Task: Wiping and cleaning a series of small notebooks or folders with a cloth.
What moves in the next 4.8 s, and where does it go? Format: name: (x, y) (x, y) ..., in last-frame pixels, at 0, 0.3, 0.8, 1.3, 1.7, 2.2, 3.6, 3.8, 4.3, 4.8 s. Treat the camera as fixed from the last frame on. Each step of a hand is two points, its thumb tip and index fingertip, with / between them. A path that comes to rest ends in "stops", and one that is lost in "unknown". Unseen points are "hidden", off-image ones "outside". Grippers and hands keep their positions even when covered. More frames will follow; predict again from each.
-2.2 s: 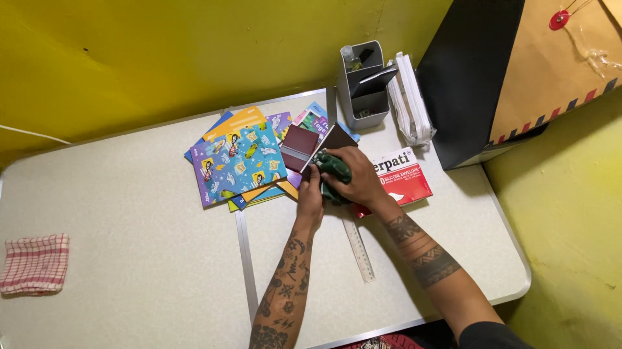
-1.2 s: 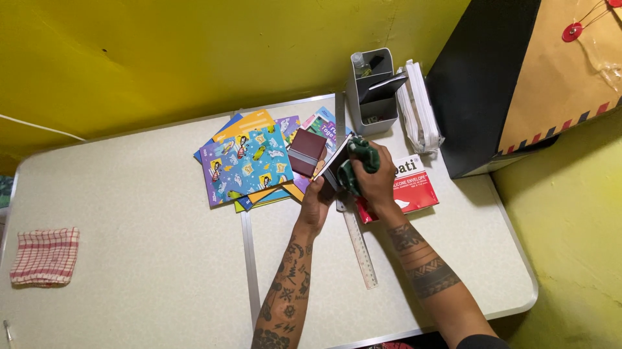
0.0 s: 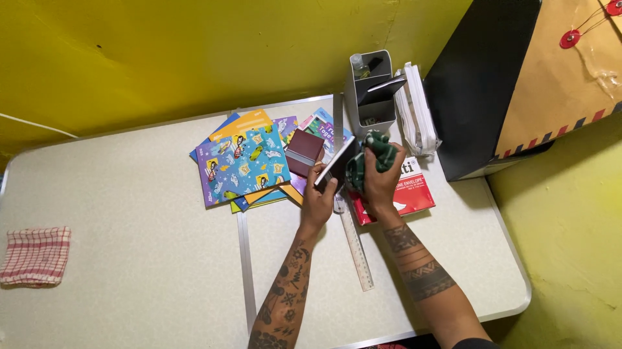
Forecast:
dark brown notebook with gray stripe: (337, 167) (330, 158) (329, 157) (322, 159) (329, 157) (321, 159) (321, 168) stops
green checked cloth: (370, 158) (335, 165) (337, 164) (347, 155) (336, 164) (344, 160) (335, 164) (348, 156) stops
left hand: (335, 177)/(330, 165) (318, 167)/(328, 163) (308, 169)/(321, 162) (303, 169)/(323, 157) (306, 168)/(322, 156) (298, 167)/(309, 156) (296, 171)/(314, 160) stops
right hand: (367, 151)/(383, 145) (334, 184)/(338, 151) (329, 184)/(337, 152) (341, 170)/(343, 152) (335, 183)/(334, 158) (342, 175)/(342, 152) (331, 180)/(333, 155) (343, 165)/(350, 145) stops

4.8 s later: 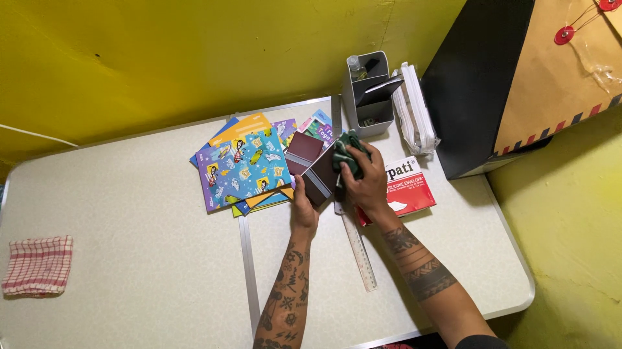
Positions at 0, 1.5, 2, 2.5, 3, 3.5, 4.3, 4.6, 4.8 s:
dark brown notebook with gray stripe: (322, 174) (328, 165) (323, 174) (321, 176) (322, 177) (331, 162) (337, 160) (344, 164) (340, 166)
green checked cloth: (348, 156) (329, 175) (344, 160) (346, 156) (339, 164) (326, 179) (349, 168) (370, 163) (353, 175)
left hand: (294, 176)/(313, 166) (296, 177)/(314, 167) (314, 179)/(319, 172) (313, 178)/(318, 170) (319, 178)/(322, 171) (303, 172)/(318, 167) (320, 169)/(329, 158) (328, 174)/(336, 167) (327, 180)/(329, 170)
right hand: (342, 165)/(349, 147) (328, 190)/(325, 170) (338, 172)/(344, 152) (341, 165)/(349, 146) (334, 175)/(338, 155) (326, 192)/(325, 172) (347, 179)/(350, 161) (367, 164)/(373, 151) (353, 184)/(356, 167)

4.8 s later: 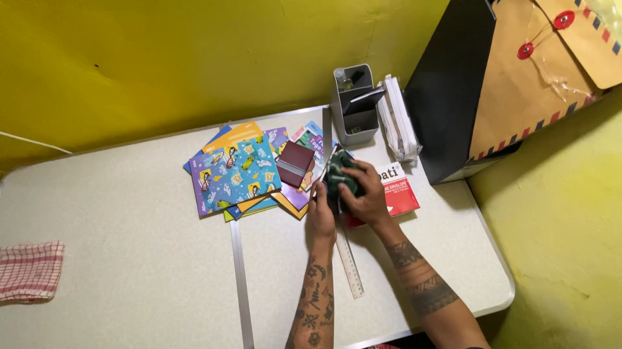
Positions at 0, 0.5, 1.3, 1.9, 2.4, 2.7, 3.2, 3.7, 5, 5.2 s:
dark brown notebook with gray stripe: (329, 170) (322, 161) (311, 165) (314, 163) (324, 159) (339, 157) (349, 149) (408, 156) (390, 122) (381, 125)
green checked cloth: (341, 178) (326, 171) (334, 164) (330, 170) (336, 168) (362, 171) (375, 173) (379, 185) stops
gray desk organizer: (355, 105) (355, 105) (355, 105) (355, 105) (355, 105) (355, 105) (355, 105) (355, 105) (369, 122) (368, 120)
left hand: (316, 183)/(319, 174) (299, 178)/(313, 168) (307, 180)/(315, 169) (326, 184)/(317, 170) (320, 182)/(321, 170) (322, 177)/(320, 157) (329, 177)/(325, 158) (349, 150)/(347, 139) (359, 149)/(349, 128) (358, 149)/(348, 128)
right hand: (341, 186)/(344, 170) (322, 182)/(324, 163) (330, 173)/(331, 156) (329, 173)/(332, 156) (335, 174)/(338, 158) (383, 157)/(368, 144) (366, 172)/(378, 155) (406, 157)/(405, 148) (390, 117)/(387, 110) (385, 116)/(380, 114)

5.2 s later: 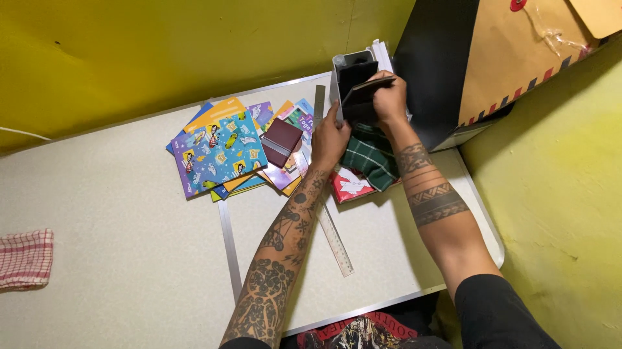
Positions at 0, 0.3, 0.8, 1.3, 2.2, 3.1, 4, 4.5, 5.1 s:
dark brown notebook with gray stripe: (364, 94) (360, 91) (357, 89) (352, 67) stops
small maroon notebook with gray stripe: (280, 142) (280, 142) (280, 142) (280, 142) (280, 142) (288, 142) (310, 144) (308, 148) (307, 151)
green checked cloth: (369, 156) (369, 156) (369, 156) (361, 155) (366, 144) (351, 147) (324, 147) (318, 150) (321, 145)
gray desk organizer: (356, 91) (354, 91) (351, 91) (355, 89) (354, 74) stops
clear plastic ruler: (331, 234) (331, 234) (331, 234) (331, 234) (331, 234) (331, 234) (325, 237) (318, 239) (317, 241)
left hand: (346, 123)/(336, 101) (347, 123)/(336, 103) (346, 122)/(337, 113) (345, 120)/(331, 115) (336, 107)/(325, 103) (270, 135)/(264, 128) (308, 164)/(309, 133) (296, 157)/(305, 142) (295, 160)/(308, 151)
right hand: (374, 86)/(369, 84) (369, 89)/(375, 69) (365, 69)/(373, 69) (352, 142)/(374, 106) (356, 148)/(367, 127) (342, 145)/(354, 127) (325, 157)/(325, 132) (321, 160)/(319, 137) (319, 153)/(321, 132)

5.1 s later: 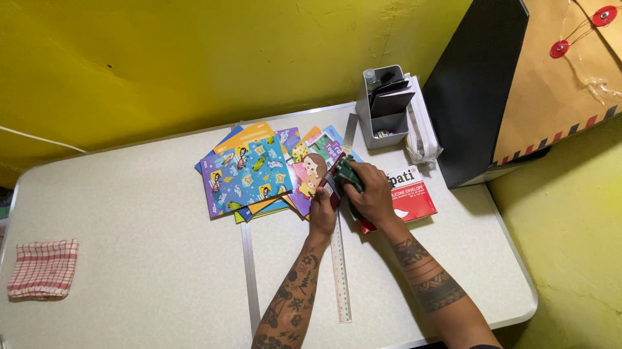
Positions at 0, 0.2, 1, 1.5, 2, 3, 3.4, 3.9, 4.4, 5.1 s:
green checked cloth: (349, 175) (343, 179) (353, 173) (337, 180) (336, 179) (343, 178) (347, 178) (338, 179) (347, 175) (344, 178)
left hand: (320, 188)/(333, 179) (317, 187)/(328, 174) (326, 196)/(337, 182) (315, 190)/(331, 197) (319, 192)/(334, 193) (318, 190)/(329, 202) (315, 193)/(326, 204) (315, 189)/(329, 196) (315, 191)/(333, 188) (317, 190)/(333, 183)
right hand: (346, 184)/(350, 163) (339, 188)/(343, 167) (352, 181)/(360, 157) (343, 194)/(339, 171) (341, 196)/(338, 175) (343, 187)/(344, 162) (347, 183)/(348, 161) (342, 192)/(338, 165) (349, 183)/(349, 158) (345, 188)/(345, 162)

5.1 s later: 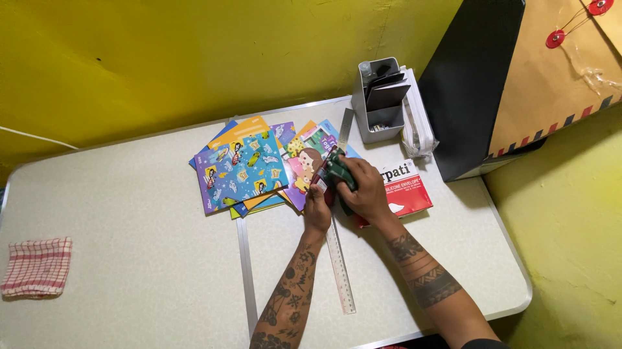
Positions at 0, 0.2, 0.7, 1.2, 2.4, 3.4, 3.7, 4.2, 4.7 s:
green checked cloth: (340, 173) (340, 172) (346, 171) (347, 169) (342, 172) (346, 170) (337, 179) (333, 177) (328, 179)
left hand: (313, 185)/(329, 178) (313, 184)/(327, 190) (304, 186)/(320, 176) (307, 181)/(320, 166) (311, 179)/(324, 165) (317, 182)/(330, 178) (310, 176)/(324, 168) (303, 172)/(324, 164) (300, 175)/(321, 162)
right hand: (341, 183)/(342, 157) (342, 183)/(341, 157) (348, 180)/(347, 154) (348, 177)/(351, 151) (344, 181)/(347, 155) (347, 178)/(353, 151) (339, 188)/(339, 161) (337, 191)/(337, 163) (335, 193)/(331, 166)

